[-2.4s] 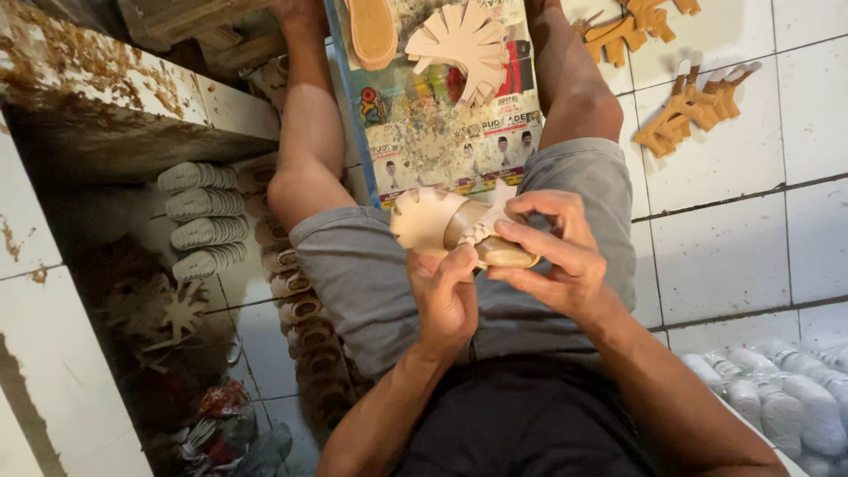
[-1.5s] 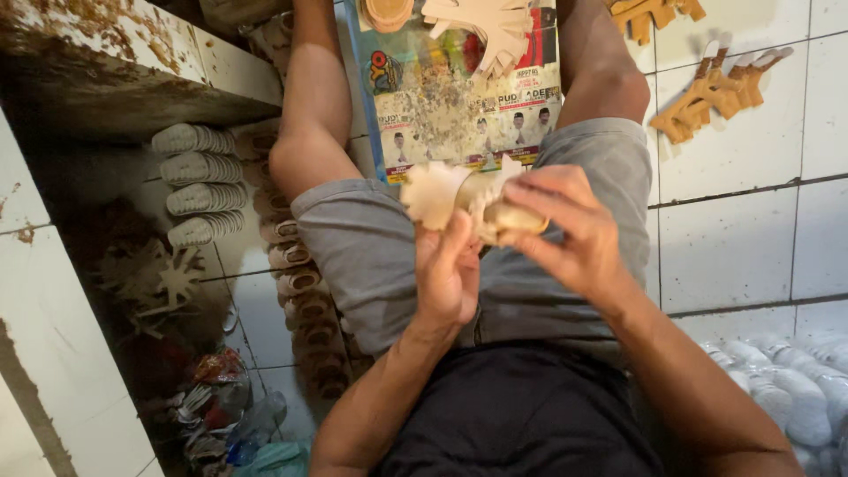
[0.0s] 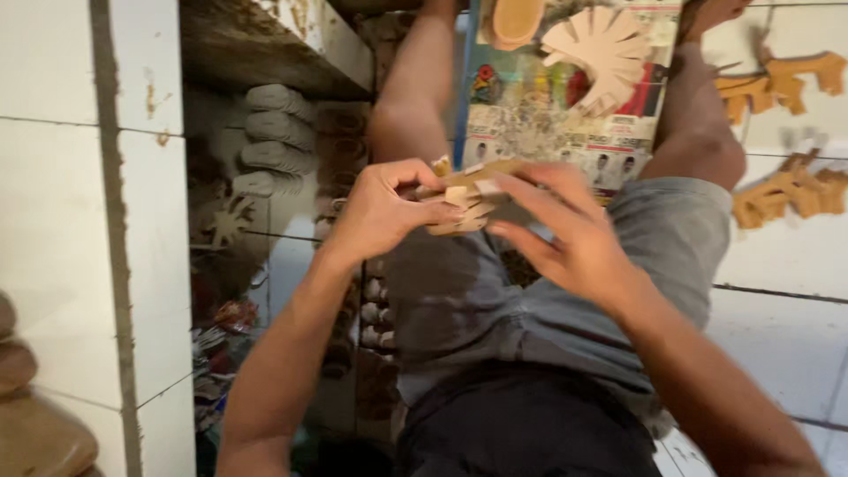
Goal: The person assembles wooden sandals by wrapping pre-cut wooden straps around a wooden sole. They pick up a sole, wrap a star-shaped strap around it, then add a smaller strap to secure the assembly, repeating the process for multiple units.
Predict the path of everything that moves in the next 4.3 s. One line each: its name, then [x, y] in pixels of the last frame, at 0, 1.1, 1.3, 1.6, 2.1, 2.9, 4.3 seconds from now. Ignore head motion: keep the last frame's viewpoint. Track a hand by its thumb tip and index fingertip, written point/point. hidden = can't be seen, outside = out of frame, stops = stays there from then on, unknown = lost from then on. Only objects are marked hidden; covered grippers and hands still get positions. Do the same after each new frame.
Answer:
small sandal with beige straps on a wooden last: [470, 196] [452, 211] [451, 212] [462, 220] [471, 240] [509, 232] [522, 210]
left hand: [452, 212]/[443, 199] [442, 210]/[441, 201] [449, 217]/[441, 211] [450, 246]/[444, 222] [454, 275]/[447, 259] [460, 259]/[455, 256] [478, 250]/[461, 233]
right hand: [504, 227]/[505, 186] [454, 209]/[453, 199] [453, 211]/[460, 200] [460, 240]/[461, 183] [466, 265]/[461, 211] [514, 218]/[494, 170] [537, 217]/[526, 148]

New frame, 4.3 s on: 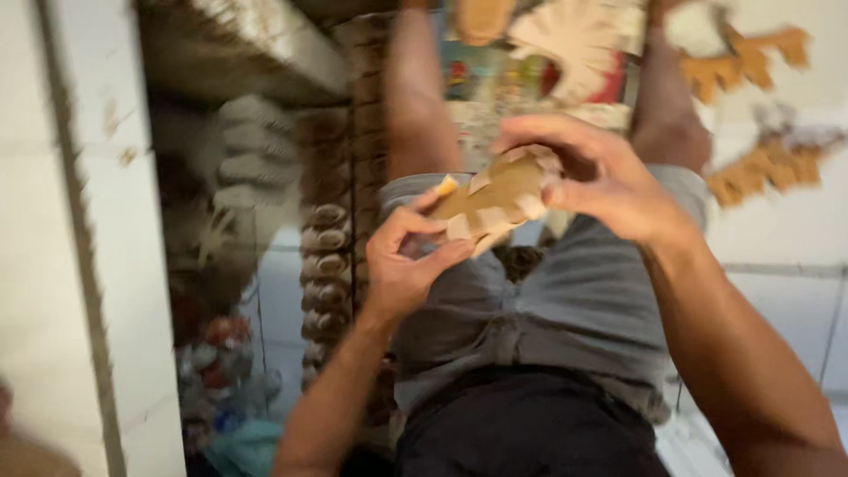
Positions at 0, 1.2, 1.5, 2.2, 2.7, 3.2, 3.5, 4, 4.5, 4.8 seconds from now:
small sandal with beige straps on a wooden last: [498, 199] [447, 220] [494, 161] [536, 168] [527, 176] [520, 218] [514, 288] [519, 311] [523, 323] [527, 324]
left hand: [459, 242]/[442, 227] [443, 251]/[429, 232] [487, 220]/[443, 202] [522, 221]/[503, 139] [507, 215]/[494, 146] [501, 223]/[502, 181] [491, 262]/[508, 241] [500, 291]/[516, 272] [512, 304]/[520, 290] [518, 311]/[522, 297]
right hand: [513, 203]/[497, 136] [475, 227]/[456, 214] [556, 175]/[553, 141] [548, 213]/[529, 168] [564, 198]/[527, 163] [543, 217]/[532, 185] [554, 256]/[532, 234] [537, 286]/[513, 269] [533, 304]/[521, 283] [542, 314]/[529, 296]

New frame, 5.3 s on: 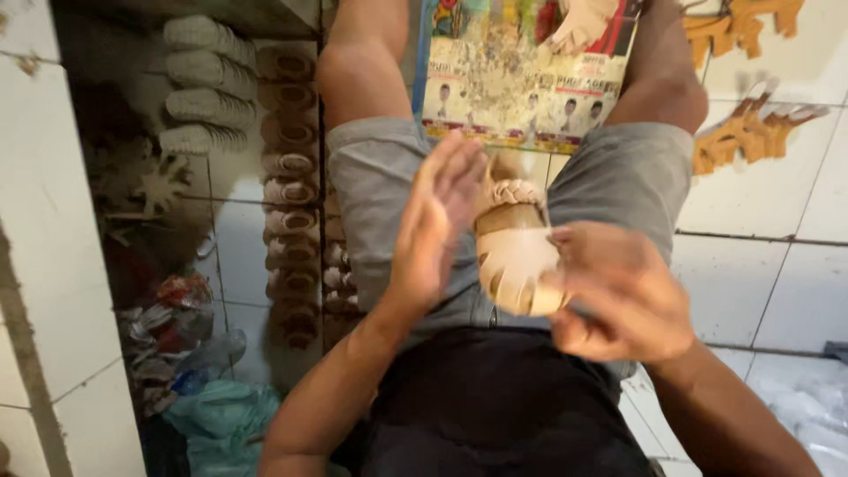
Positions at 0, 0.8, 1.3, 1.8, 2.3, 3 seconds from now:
small sandal with beige straps on a wooden last: [517, 245] [506, 150] [536, 190] [520, 150] [401, 166] [255, 355]
left hand: [449, 205]/[483, 157] [499, 176]/[455, 90] [544, 229]/[524, 159] [532, 203]/[491, 121] [408, 204]/[370, 147] [264, 331]/[263, 330]
right hand: [547, 281]/[548, 252] [553, 183]/[505, 175] [556, 151]/[517, 152] [536, 141]/[542, 96] [432, 136]/[415, 119] [416, 175]/[407, 164]

